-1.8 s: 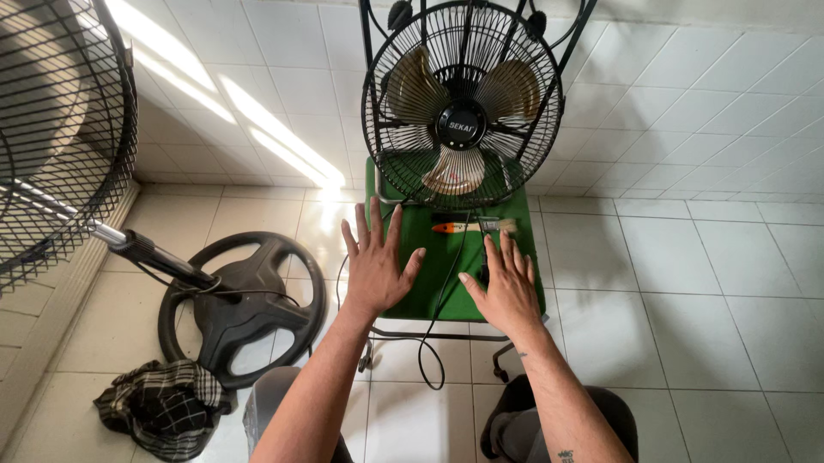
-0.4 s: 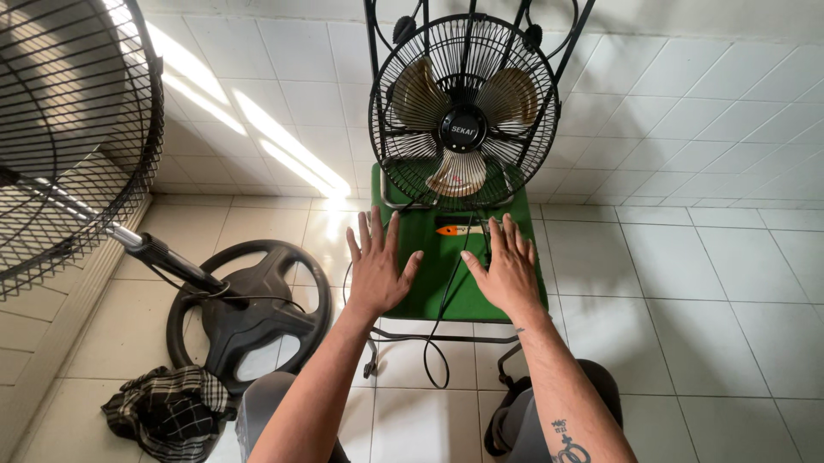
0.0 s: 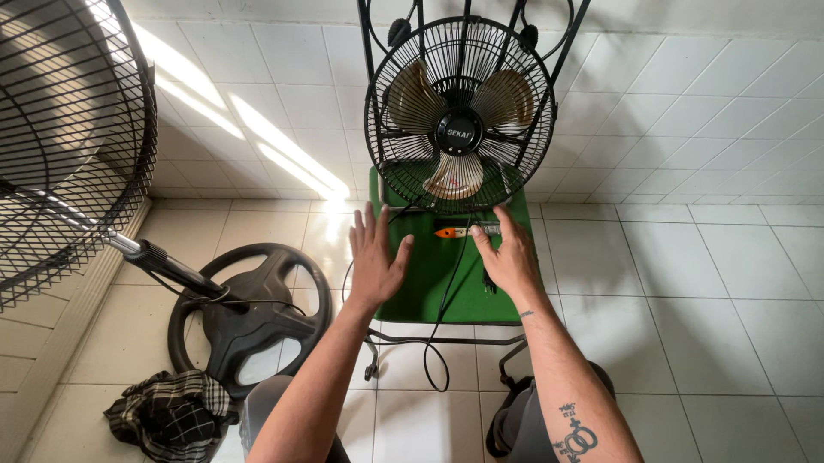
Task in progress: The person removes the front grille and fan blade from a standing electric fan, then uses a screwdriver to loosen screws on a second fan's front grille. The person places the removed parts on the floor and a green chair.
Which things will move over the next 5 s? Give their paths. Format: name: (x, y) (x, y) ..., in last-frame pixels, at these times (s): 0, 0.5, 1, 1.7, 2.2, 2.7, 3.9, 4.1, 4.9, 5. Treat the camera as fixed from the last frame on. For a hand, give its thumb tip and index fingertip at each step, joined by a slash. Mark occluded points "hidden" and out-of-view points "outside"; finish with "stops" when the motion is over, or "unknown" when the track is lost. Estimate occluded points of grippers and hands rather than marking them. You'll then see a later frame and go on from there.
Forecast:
small black wire fan grille: (460, 126) (460, 126) (460, 126) (460, 126) (446, 125) (448, 123) (698, 293) (697, 325) (608, 347) (603, 349)
left hand: (410, 238)/(382, 206) (409, 201)/(431, 208) (443, 213)/(450, 226) (349, 75)/(356, 94) (365, 66)/(351, 89) (369, 56)/(352, 80) (591, 240)/(584, 236) (606, 281)/(603, 274) (574, 347)/(554, 324) (566, 350)/(549, 330)
right hand: (476, 230)/(499, 207) (489, 204)/(487, 197) (493, 202)/(486, 200) (547, 89)/(538, 106) (552, 95)/(552, 103) (552, 97)/(552, 107) (748, 315)/(815, 314) (754, 358)/(744, 348) (637, 388)/(636, 386) (629, 391)/(630, 388)

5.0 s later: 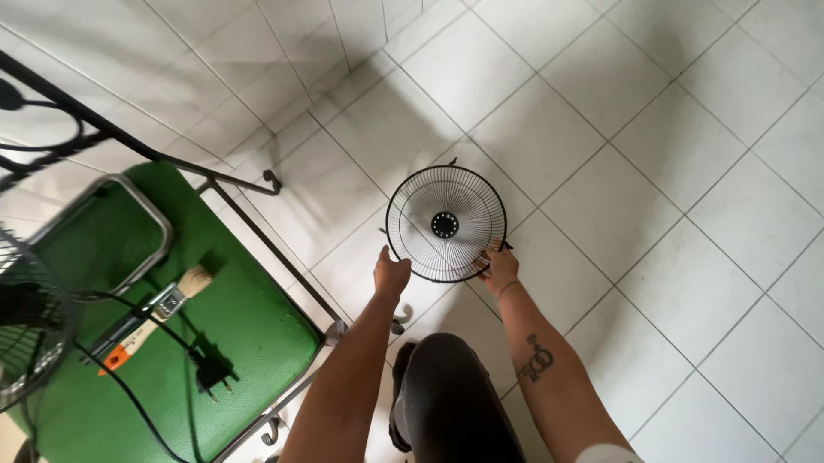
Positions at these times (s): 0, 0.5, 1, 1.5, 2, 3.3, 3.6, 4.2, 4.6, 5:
small black wire fan grille: (444, 224) (457, 231) (452, 247) (460, 231) stops
left hand: (408, 260)/(386, 245) (419, 258)/(404, 236) (387, 335)/(382, 293) outside outside unknown
right hand: (488, 246)/(489, 240) (482, 260)/(477, 258) (480, 266)/(494, 271) (263, 297)/(265, 256) outside outside unknown

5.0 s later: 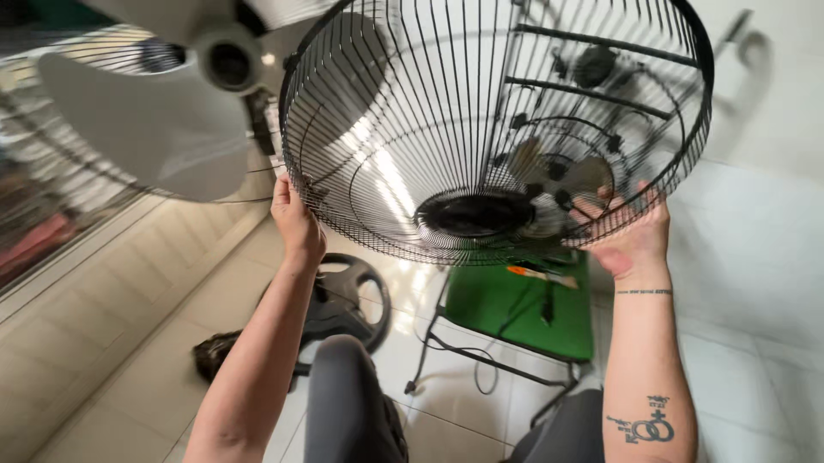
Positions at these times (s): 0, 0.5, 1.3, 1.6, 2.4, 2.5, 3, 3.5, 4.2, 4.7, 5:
small black wire fan grille: (679, 461) (679, 461) (679, 461) (679, 461) (679, 461) (679, 461) outside outside (740, 452) (739, 449) (742, 434)
large black wire fan grille: (483, 174) (681, 365) outside (762, 407) (721, 384) (715, 382) (708, 377) (694, 385) (685, 394) (707, 391) (712, 378)
left hand: (294, 175)/(302, 174) (554, 177)/(561, 167) (711, 340)/(703, 337) (686, 338)/(681, 335) (674, 413)/(632, 404) (663, 414)/(634, 409) (646, 414)/(627, 397) (632, 433)/(610, 412) (613, 444)/(611, 446) (651, 433)/(617, 418) (697, 397)/(679, 384)
right hand: (644, 182)/(610, 184) outside outside outside (723, 451)/outside (717, 450)/outside outside outside outside outside (747, 444)/outside

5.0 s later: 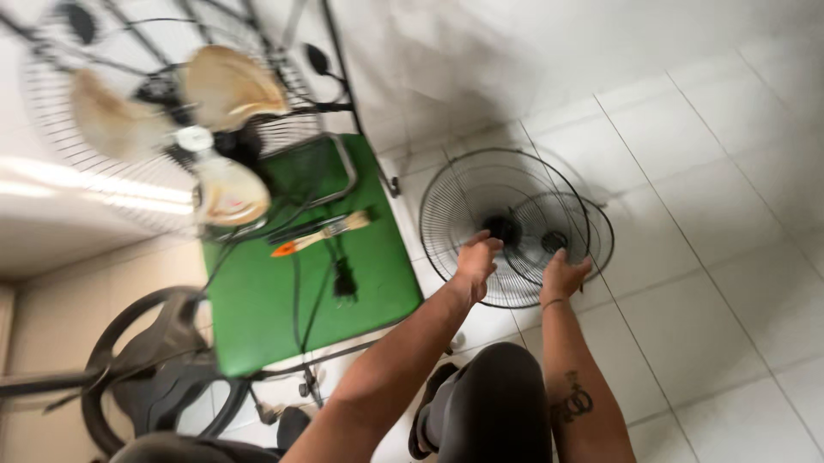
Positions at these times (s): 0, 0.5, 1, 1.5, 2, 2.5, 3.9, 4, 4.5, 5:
small black wire fan grille: (556, 240) (527, 275) hidden hidden hidden hidden hidden hidden hidden hidden
left hand: (499, 242)/(488, 230) (209, 269)/(205, 242) outside outside outside outside outside outside outside outside
right hand: (564, 246)/(595, 253) (394, 138)/(405, 117) outside outside outside outside outside outside outside outside

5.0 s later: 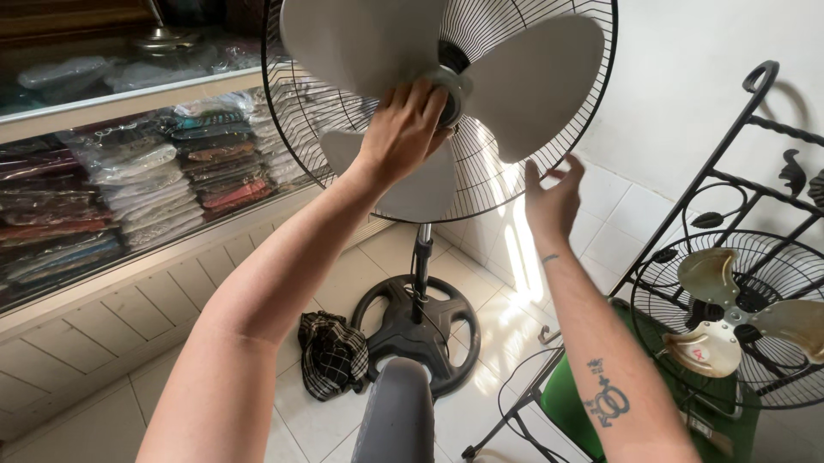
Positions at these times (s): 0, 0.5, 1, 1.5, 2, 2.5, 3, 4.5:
left hand: (444, 135)/(439, 92) (451, 121)/(448, 91) (440, 125)/(441, 95) (433, 119)/(453, 92) (430, 131)/(454, 104) (433, 128)/(456, 104) (432, 139)/(458, 107) (452, 127)/(440, 92)
right hand: (530, 162)/(570, 151) (500, 186)/(523, 176) (537, 173)/(568, 149) (484, 198)/(501, 173) (485, 195)/(507, 174) (560, 137)/(589, 112) (462, 186)/(478, 178) (532, 145)/(544, 146)

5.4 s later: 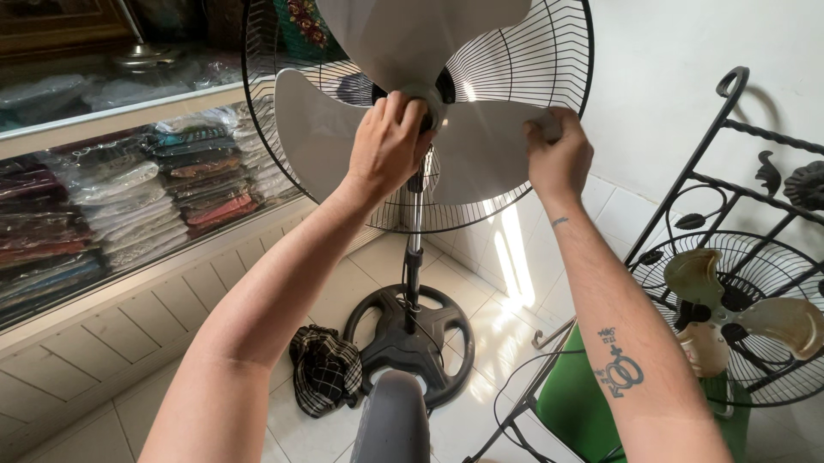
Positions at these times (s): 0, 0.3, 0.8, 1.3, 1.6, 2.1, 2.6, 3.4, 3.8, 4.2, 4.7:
left hand: (431, 133)/(422, 105) (430, 143)/(436, 116) (430, 137)/(438, 106) (413, 144)/(439, 114) (429, 140)/(440, 121) (433, 128)/(420, 92) (416, 144)/(441, 126) (422, 150)/(444, 108) (423, 136)/(435, 99) (436, 154)/(446, 108) (423, 136)/(444, 112)
right hand: (531, 124)/(544, 114) (548, 94)/(570, 69) (410, 206)/(427, 198) (502, 161)/(514, 164) (540, 102)/(574, 76) (455, 181)/(480, 158) (531, 110)/(566, 81) (474, 160)/(488, 154) (492, 136)/(515, 122) (405, 201)/(424, 186) (379, 190)/(381, 195)

